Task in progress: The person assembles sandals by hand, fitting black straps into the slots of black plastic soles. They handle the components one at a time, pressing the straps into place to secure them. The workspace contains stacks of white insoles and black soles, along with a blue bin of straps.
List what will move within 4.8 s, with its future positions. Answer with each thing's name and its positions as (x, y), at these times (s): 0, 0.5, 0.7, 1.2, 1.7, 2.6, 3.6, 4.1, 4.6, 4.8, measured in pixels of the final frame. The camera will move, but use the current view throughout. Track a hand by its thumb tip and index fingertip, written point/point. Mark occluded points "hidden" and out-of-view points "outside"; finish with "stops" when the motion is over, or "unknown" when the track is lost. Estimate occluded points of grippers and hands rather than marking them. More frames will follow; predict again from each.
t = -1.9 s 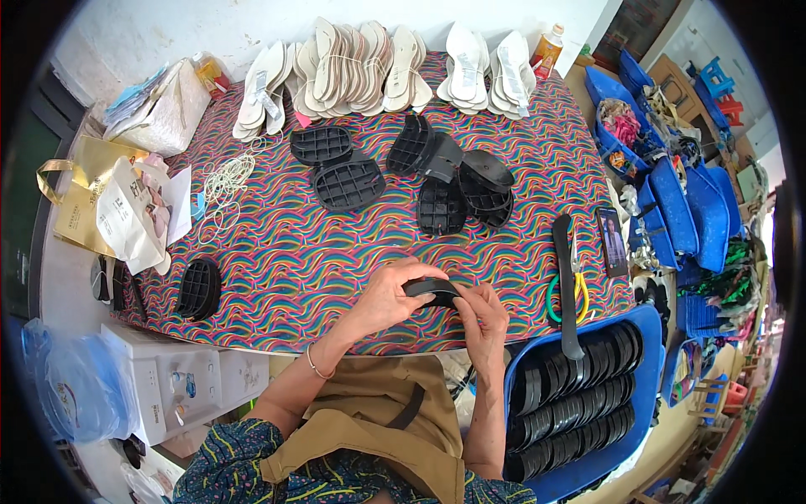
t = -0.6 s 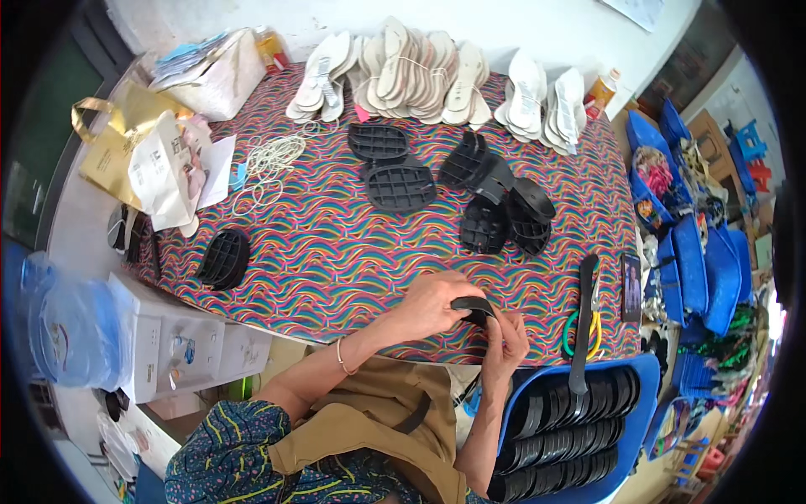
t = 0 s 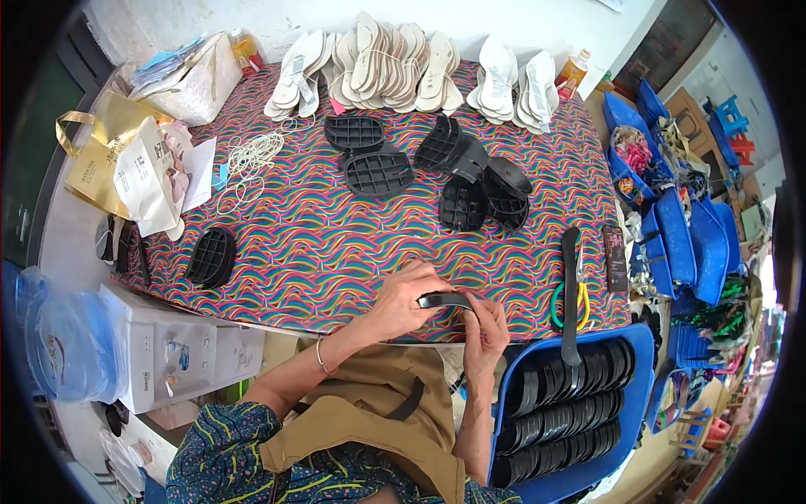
black heel block with glossy wrap: (446, 304) (444, 317) (445, 315) (477, 300) (469, 301) (451, 306) (438, 331) (433, 338) (426, 331) (420, 327)
left hand: (442, 305)/(449, 290) (423, 329)/(450, 328) (422, 337)/(451, 339) (433, 310)/(454, 288) (433, 293)/(445, 290) (430, 275)/(434, 282) (425, 305)/(424, 299) (426, 311)/(427, 306) (425, 311)/(425, 306) (431, 315)/(420, 304)
right hand: (468, 313)/(470, 296) (493, 305)/(472, 298) (482, 305)/(464, 293) (519, 321)/(507, 299) (498, 332)/(504, 307) (486, 326)/(488, 294) (476, 320)/(460, 300) (463, 322)/(451, 308) (463, 304)/(449, 299) (448, 301)/(442, 297)

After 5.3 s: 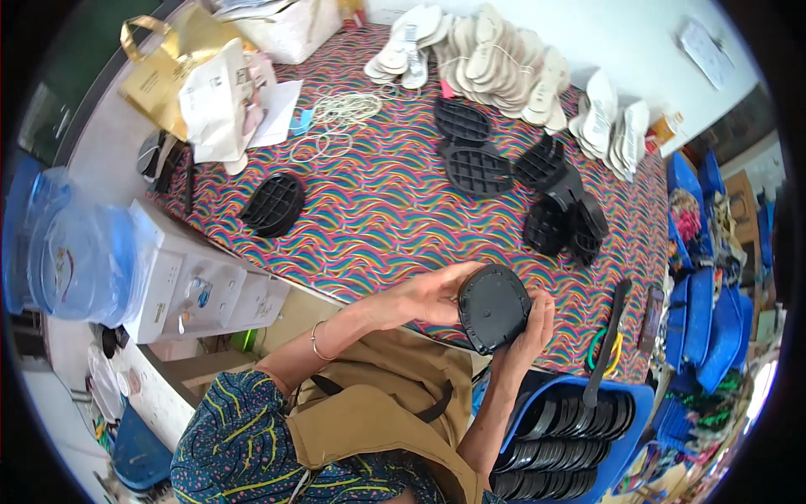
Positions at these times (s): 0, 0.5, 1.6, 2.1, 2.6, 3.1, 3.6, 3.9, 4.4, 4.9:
black heel block with glossy wrap: (494, 307) (399, 252) (271, 201) stops
black strap with grey backing: (609, 340) (609, 340) (609, 340) (614, 329) (611, 329) (635, 331) (696, 470) (635, 419) (546, 342) (521, 328)
left hand: (463, 324)/(485, 267) (404, 276)/(412, 218) (321, 191)/(311, 163) (430, 265)/(436, 252) (576, 335)/(584, 323) (588, 345)/(608, 328) (591, 340)/(605, 323) (626, 346)/(633, 364) (559, 310)/(565, 307) (507, 211)/(507, 175)
right hand: (544, 297)/(528, 296) (438, 271)/(432, 254) (434, 283)/(429, 272) (614, 327)/(620, 325) (608, 323)/(609, 323) (630, 337)/(625, 335) (691, 473)/(693, 468) (626, 413)/(631, 408) (607, 422)/(581, 418) (534, 329)/(523, 332)

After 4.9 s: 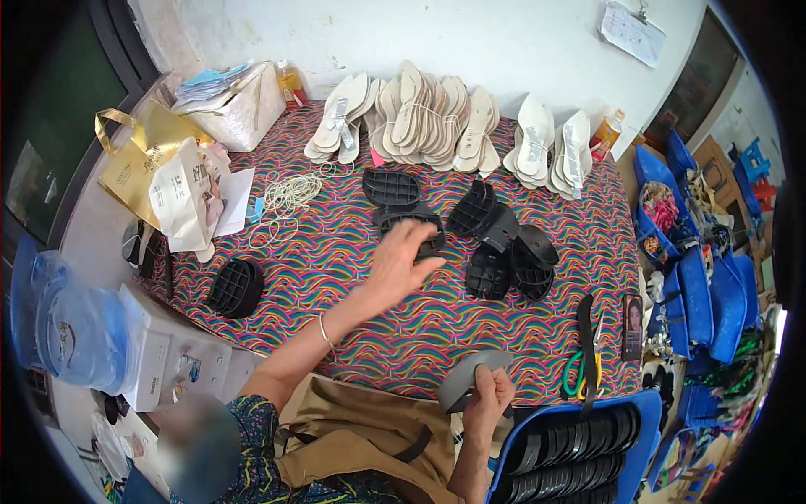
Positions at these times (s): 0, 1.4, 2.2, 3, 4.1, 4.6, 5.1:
black gridded heel block: (413, 231) (430, 261) (413, 258) (422, 364) (434, 363) (449, 368) (450, 367)
black gridded heel block: (390, 188) (413, 200) (403, 203) (418, 210) stops
black strap with grey backing: (469, 373) (473, 285) (476, 338) (483, 375) (479, 353) (473, 353) (471, 355)
left hand: (441, 266)/(433, 231) (428, 235)/(440, 211) (432, 242)/(437, 225) (418, 206)/(424, 189) (440, 343)/(447, 334) (455, 348)/(458, 335) (458, 348)/(462, 334)
right hand: (484, 371)/(475, 376) (454, 285)/(473, 276) (435, 268)/(444, 264) (438, 364)/(452, 352) (477, 358)/(471, 361) (481, 360)/(481, 343) (480, 360)/(482, 336)

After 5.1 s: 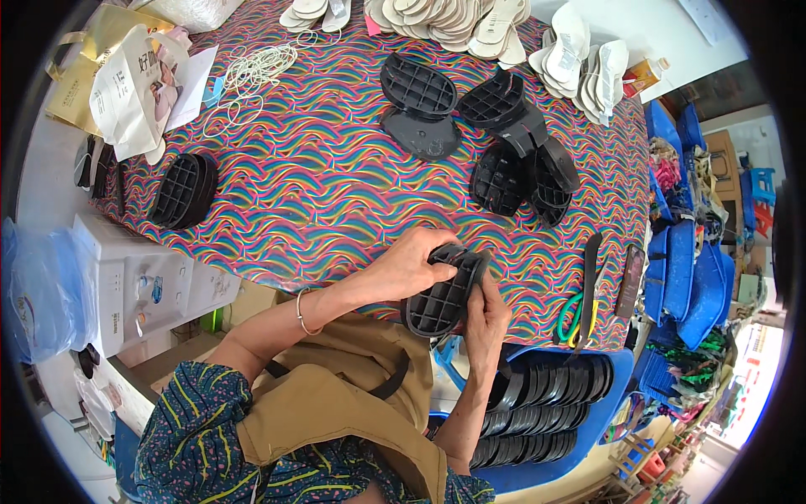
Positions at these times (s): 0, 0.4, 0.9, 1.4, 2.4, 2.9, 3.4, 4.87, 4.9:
black gridded heel block: (442, 292) (443, 285) (444, 307) (459, 297) (410, 284) (414, 301) (426, 300) (441, 300) (441, 299)
black strap with grey backing: (475, 287) (471, 312) (466, 337) (496, 308) (405, 273) (442, 315) (436, 326) (450, 310) (451, 308)
left hand: (455, 270)/(460, 253) (452, 258)/(463, 245) (454, 273)/(467, 257) (462, 278)/(468, 250) (371, 249)/(375, 215) (427, 306)/(446, 281) (414, 315)/(433, 292) (415, 288)/(468, 293) (414, 286)/(466, 292)
right hand: (477, 286)/(482, 257) (467, 320)/(458, 305) (455, 344)/(447, 330) (478, 321)/(479, 303) (453, 311)/(462, 286) (467, 327)/(467, 303) (450, 341)/(451, 338) (450, 295)/(445, 295) (450, 294)/(446, 295)

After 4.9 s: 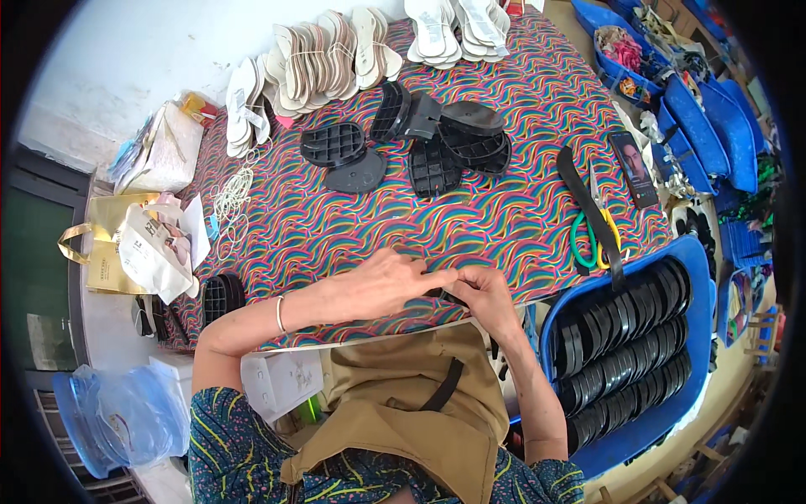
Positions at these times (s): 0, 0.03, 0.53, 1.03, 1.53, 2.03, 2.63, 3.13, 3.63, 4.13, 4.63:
black gridded heel block: (431, 292) (430, 291) (368, 341) (378, 334) (392, 321) (411, 308) (431, 305) (460, 314) (455, 310) (482, 306) (516, 284)
black strap with grey backing: (451, 297) (450, 296) (427, 310) (420, 294) (428, 281) (441, 269) (460, 272) (477, 270) (468, 261) (485, 247) (529, 231)
left hand: (410, 294)/(454, 274) (408, 292)/(451, 274) (388, 331)/(394, 295) (385, 314)/(378, 270) (398, 296)/(387, 252) (412, 279)/(404, 236) (433, 279)/(421, 239) (464, 295)/(454, 261) (468, 289)/(458, 252) (430, 251)/(474, 226) (466, 302)/(490, 280)
right hand: (446, 285)/(444, 288) (445, 284)/(443, 287) (499, 330)/(508, 311) (448, 350)/(460, 336) (441, 340)/(454, 332) (445, 330)/(473, 307) (456, 338)/(466, 299) (488, 318)/(494, 289) (493, 299)/(492, 278) (529, 293)/(511, 275) (555, 286)/(544, 268)

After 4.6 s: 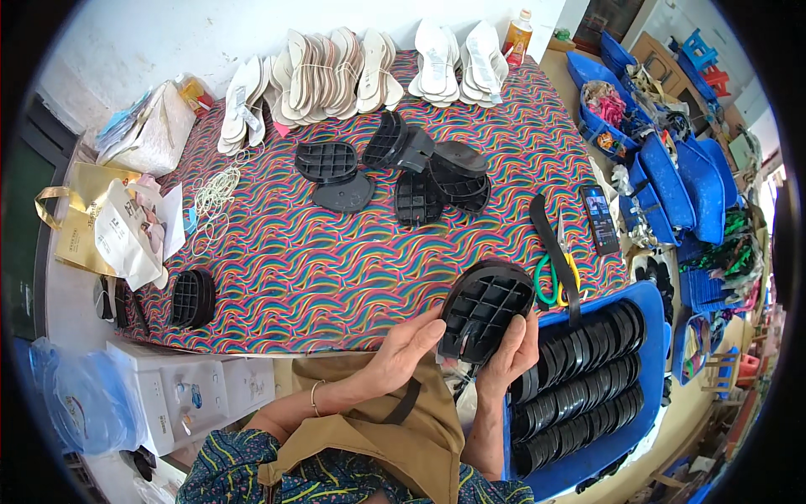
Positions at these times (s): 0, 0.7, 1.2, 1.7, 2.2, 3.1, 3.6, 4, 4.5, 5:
black gridded heel block: (485, 311) (466, 325) (461, 330) (442, 320) (424, 344) (430, 327) (434, 296) (441, 300) (438, 309) (453, 321)
black strap with grey backing: (501, 266) (482, 281) (474, 286) (460, 279) (440, 306) (443, 288) (443, 252) (448, 262) (448, 265) (465, 274)
left hand: (440, 323)/(461, 307) (452, 296)/(453, 280) (449, 296)/(451, 280) (444, 313)/(451, 271) (437, 340)/(459, 298) (435, 321)/(440, 278) (433, 291)/(425, 248) (438, 302)/(424, 258) (437, 304)/(432, 262) (437, 303)/(452, 271)
right hand: (520, 315)/(510, 300) (500, 329)/(497, 309) (495, 330)/(491, 311) (475, 329)/(471, 306) (454, 322)/(458, 305) (472, 313)/(468, 289) (457, 326)/(447, 301) (453, 325)/(450, 303) (475, 303)/(471, 278) (492, 285)/(479, 279)

